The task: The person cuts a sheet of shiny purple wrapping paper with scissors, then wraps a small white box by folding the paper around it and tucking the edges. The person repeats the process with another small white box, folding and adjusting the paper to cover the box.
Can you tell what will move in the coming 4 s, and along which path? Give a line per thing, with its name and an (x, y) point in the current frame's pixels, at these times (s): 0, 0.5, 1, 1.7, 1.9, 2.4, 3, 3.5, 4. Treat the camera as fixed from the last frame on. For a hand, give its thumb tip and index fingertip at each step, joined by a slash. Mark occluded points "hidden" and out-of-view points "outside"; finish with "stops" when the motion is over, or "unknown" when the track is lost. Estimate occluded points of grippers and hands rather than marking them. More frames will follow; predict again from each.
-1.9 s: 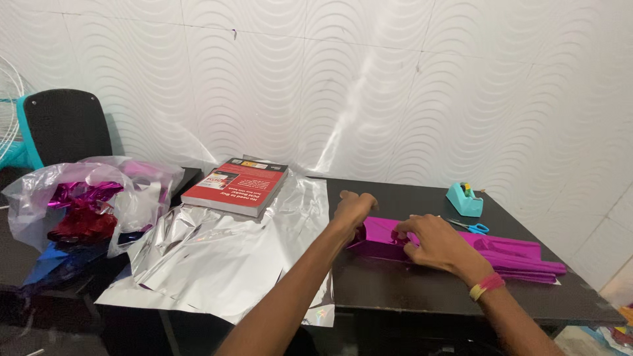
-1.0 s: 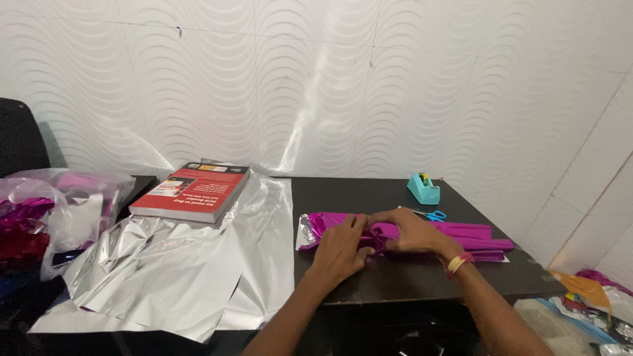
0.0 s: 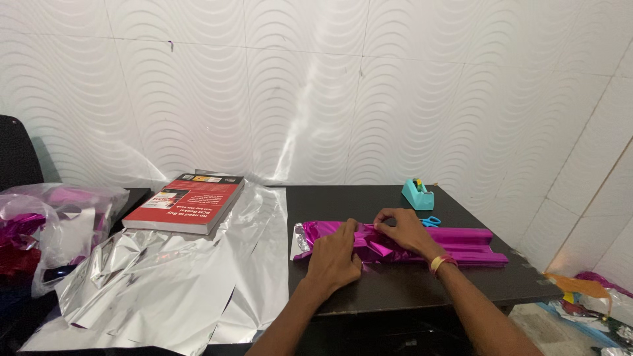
left hand: (354, 255)/(354, 230) (352, 261)/(353, 232) (293, 229)/(292, 222) (308, 236)/(303, 236) (300, 232)/(290, 233) (296, 230)/(288, 231) (294, 230)/(286, 231) (296, 229)/(288, 230) (289, 223)/(287, 227)
right hand: (376, 226)/(377, 223) (367, 218)/(364, 214) (353, 253)/(347, 226) (357, 257)/(356, 236) (357, 255)/(355, 234) stops

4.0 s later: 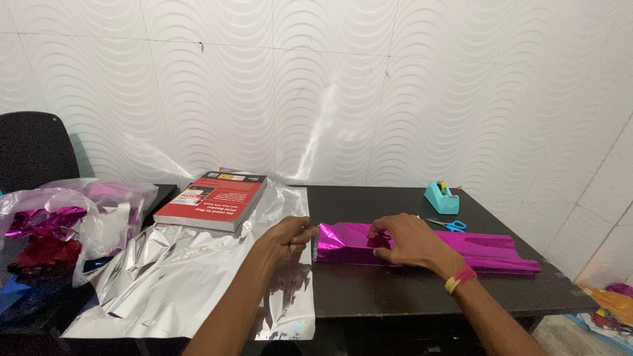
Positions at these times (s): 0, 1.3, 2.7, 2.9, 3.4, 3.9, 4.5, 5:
shiny purple wrapping paper with silver back: (426, 248) (424, 251) (420, 279) (419, 280) (409, 282) stops
left hand: (308, 223)/(306, 227) (368, 255)/(357, 215) (356, 253)/(337, 233) (375, 262)/(344, 246) (366, 252)/(340, 235) (371, 256)/(342, 238) (378, 262)/(339, 238) (376, 267)/(360, 255)
right hand: (376, 254)/(373, 237) (394, 237)/(381, 228) (403, 244)/(376, 230) stops

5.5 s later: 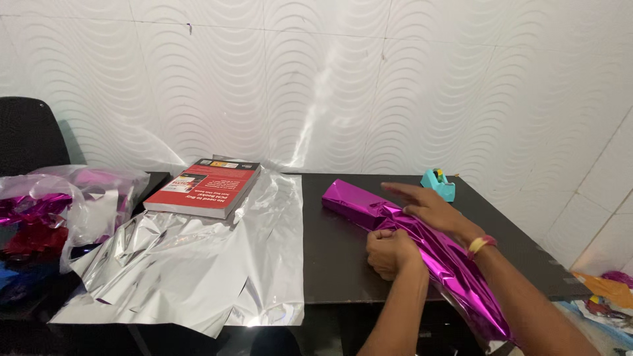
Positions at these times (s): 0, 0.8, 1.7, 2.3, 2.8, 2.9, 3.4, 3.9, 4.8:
shiny purple wrapping paper with silver back: (430, 249) (430, 239) (444, 204) (474, 189) (417, 233) (405, 238) (373, 252) (353, 244) (360, 214)
small white box: hidden hidden (365, 216) (362, 197) (351, 197) (351, 197) hidden hidden hidden
left hand: (399, 236)/(393, 235) (387, 223)/(386, 224) (373, 231)/(355, 172) (391, 213)/(347, 152) (413, 191)/(402, 200) (434, 204)/(412, 210) (403, 211)/(393, 206) (378, 210)/(375, 202) (354, 259)/(357, 251)
right hand: (407, 211)/(385, 189) (402, 226)/(403, 221) (437, 176)/(438, 173) (497, 131)/(482, 142) (458, 210)/(447, 210) (449, 212)/(438, 212) (409, 216)/(397, 210) (389, 224)/(384, 216) (465, 235)/(468, 212)

